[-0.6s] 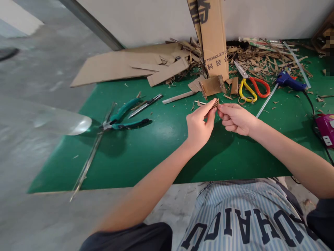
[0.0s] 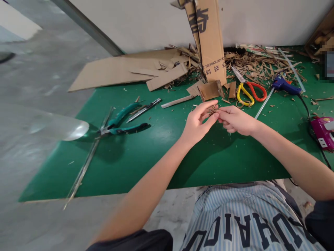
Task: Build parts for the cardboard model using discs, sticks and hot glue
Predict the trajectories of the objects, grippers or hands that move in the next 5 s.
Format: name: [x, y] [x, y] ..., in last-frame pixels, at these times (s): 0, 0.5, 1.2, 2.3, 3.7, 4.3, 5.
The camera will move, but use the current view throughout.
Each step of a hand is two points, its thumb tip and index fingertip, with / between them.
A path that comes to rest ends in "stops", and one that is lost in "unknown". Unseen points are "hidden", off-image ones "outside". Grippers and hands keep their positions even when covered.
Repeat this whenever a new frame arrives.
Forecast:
round cardboard disc with holes: [212, 110] [213, 114] [213, 116] [214, 114] [217, 113] [218, 115] [217, 117]
left hand: [219, 115]/[217, 101] [217, 121]/[219, 109] [218, 116]/[216, 115] [221, 118]/[218, 116] [219, 117]/[221, 108] [218, 118]/[221, 109] [223, 118]/[224, 108]
right hand: [214, 111]/[219, 118] [214, 114]/[223, 122] [217, 116]/[220, 124] [225, 119]/[227, 124] [223, 116]/[225, 125] [229, 121]/[224, 120] [225, 118]/[221, 123]

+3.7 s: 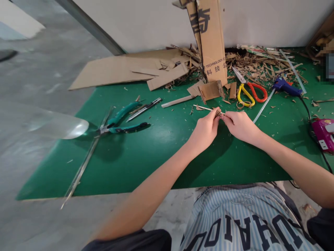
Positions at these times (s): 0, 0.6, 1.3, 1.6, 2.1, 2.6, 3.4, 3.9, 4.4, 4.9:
round cardboard disc with holes: [217, 114] [219, 115] [217, 118] [217, 119] [218, 120] [218, 121] [216, 117] [211, 114] [206, 111] [201, 109]
thin metal poking tool: [222, 114] hidden hidden hidden hidden hidden [231, 106] [224, 115] [227, 118] [232, 117]
left hand: [219, 118]/[221, 109] [219, 118]/[221, 110] [224, 118]/[224, 109] [224, 125]/[224, 119] [226, 126]/[223, 124] [226, 125]/[223, 123] [227, 122]/[225, 117] [228, 122]/[228, 119] [228, 121]/[229, 116] [197, 99]/[203, 98]
right hand: [223, 117]/[225, 126] [229, 121]/[224, 121] [225, 118]/[221, 123] [225, 123]/[224, 126] [226, 125]/[229, 132] [226, 124]/[230, 128] [224, 120]/[228, 117] [222, 127]/[215, 118] [224, 125]/[215, 117] [228, 123]/[228, 120]

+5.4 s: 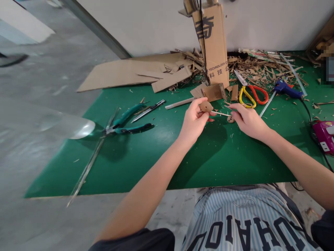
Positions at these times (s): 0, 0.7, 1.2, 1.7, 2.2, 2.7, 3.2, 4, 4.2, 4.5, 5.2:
round cardboard disc with holes: [206, 107] [216, 113] [218, 116] [218, 116] [221, 118] [220, 118] [220, 115] [222, 118] [223, 117] [226, 119] [220, 127]
thin metal poking tool: [229, 107] [222, 112] [221, 113] [221, 115] [225, 118] [225, 117] [225, 115] [228, 117] [228, 117] [229, 118] [232, 117]
left hand: [209, 114]/[208, 101] [218, 118]/[221, 116] [218, 116]/[222, 117] [218, 118]/[222, 119] [220, 120]/[222, 118] [220, 121]/[223, 117] [218, 117]/[221, 110] [221, 122]/[224, 114] [221, 122]/[225, 114] [223, 124]/[227, 114] [222, 122]/[223, 122]
right hand: [232, 114]/[226, 108] [229, 120]/[221, 112] [229, 121]/[221, 113] [229, 122]/[221, 117] [225, 119]/[221, 123] [232, 123]/[223, 116] [226, 119]/[224, 117] [232, 125]/[227, 126] [228, 120]/[229, 120] [228, 119]/[232, 118] [231, 127]/[225, 131]

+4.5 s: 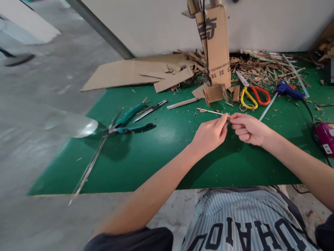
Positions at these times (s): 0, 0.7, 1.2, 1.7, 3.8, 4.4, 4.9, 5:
round cardboard disc with holes: [228, 120] [221, 127] [200, 107] hidden [219, 122] stops
thin metal poking tool: [230, 119] [232, 118] [234, 116] [233, 108] [237, 104] stops
flat wooden stick: hidden hidden hidden hidden hidden [169, 64] [218, 112] [228, 122]
left hand: [225, 125]/[228, 115] [224, 123]/[224, 123] [206, 107]/[207, 105] [220, 121]/[227, 120] [182, 57]/[183, 57] [160, 69]/[162, 60] [223, 124]/[226, 124] [218, 121]/[219, 118]
right hand: [230, 120]/[234, 119] [232, 128]/[227, 132] [235, 119]/[231, 120] [242, 113]/[233, 108] [253, 101]/[249, 93] [254, 103]/[253, 97] [233, 120]/[226, 118] [235, 121]/[229, 123]

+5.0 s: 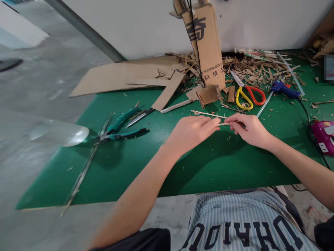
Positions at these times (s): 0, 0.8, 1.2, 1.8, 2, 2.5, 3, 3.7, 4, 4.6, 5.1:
flat wooden stick: [223, 125] [224, 133] [224, 133] [225, 133] [217, 113] [213, 100] [220, 104] [218, 107] [219, 109] stops
teal-handled cutting pliers: [118, 130] [72, 100] [207, 130] [252, 107] [249, 111] [233, 123] [229, 121] [228, 123] stops
left hand: [213, 124]/[214, 120] [113, 131]/[122, 105] [221, 173]/[224, 175] [220, 133]/[217, 133] [205, 117]/[203, 119] [198, 109]/[203, 111] [203, 114]/[210, 110] [205, 118]/[210, 118] [204, 120]/[211, 119] stops
right hand: [230, 123]/[224, 125] [235, 107]/[230, 105] [240, 106]/[216, 147] [252, 111]/[241, 103] [248, 117]/[238, 108] [232, 140]/[219, 123] [228, 139]/[217, 115] [229, 137]/[219, 110] [229, 137]/[219, 109] [229, 137]/[217, 113] [228, 139]/[216, 116]

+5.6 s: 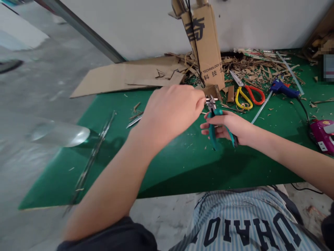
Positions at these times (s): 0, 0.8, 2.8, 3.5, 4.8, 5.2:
round cardboard disc with holes: [214, 125] [214, 125] [214, 125] [214, 125] [211, 111] [217, 107]
flat wooden stick: [210, 100] hidden hidden [142, 111] stops
teal-handled cutting pliers: [217, 119] [216, 113] [245, 92] hidden [253, 92] [253, 92]
left hand: [200, 101]/[196, 111] [213, 85]/[210, 89] [157, 99]/[153, 96] [213, 106]/[215, 110] [214, 116]/[217, 112] [216, 113]/[217, 108]
right hand: [205, 122]/[207, 119] [207, 109]/[207, 110] [242, 83]/[232, 83] [240, 94]/[240, 81] [236, 113]/[228, 111] [229, 119]/[229, 119]

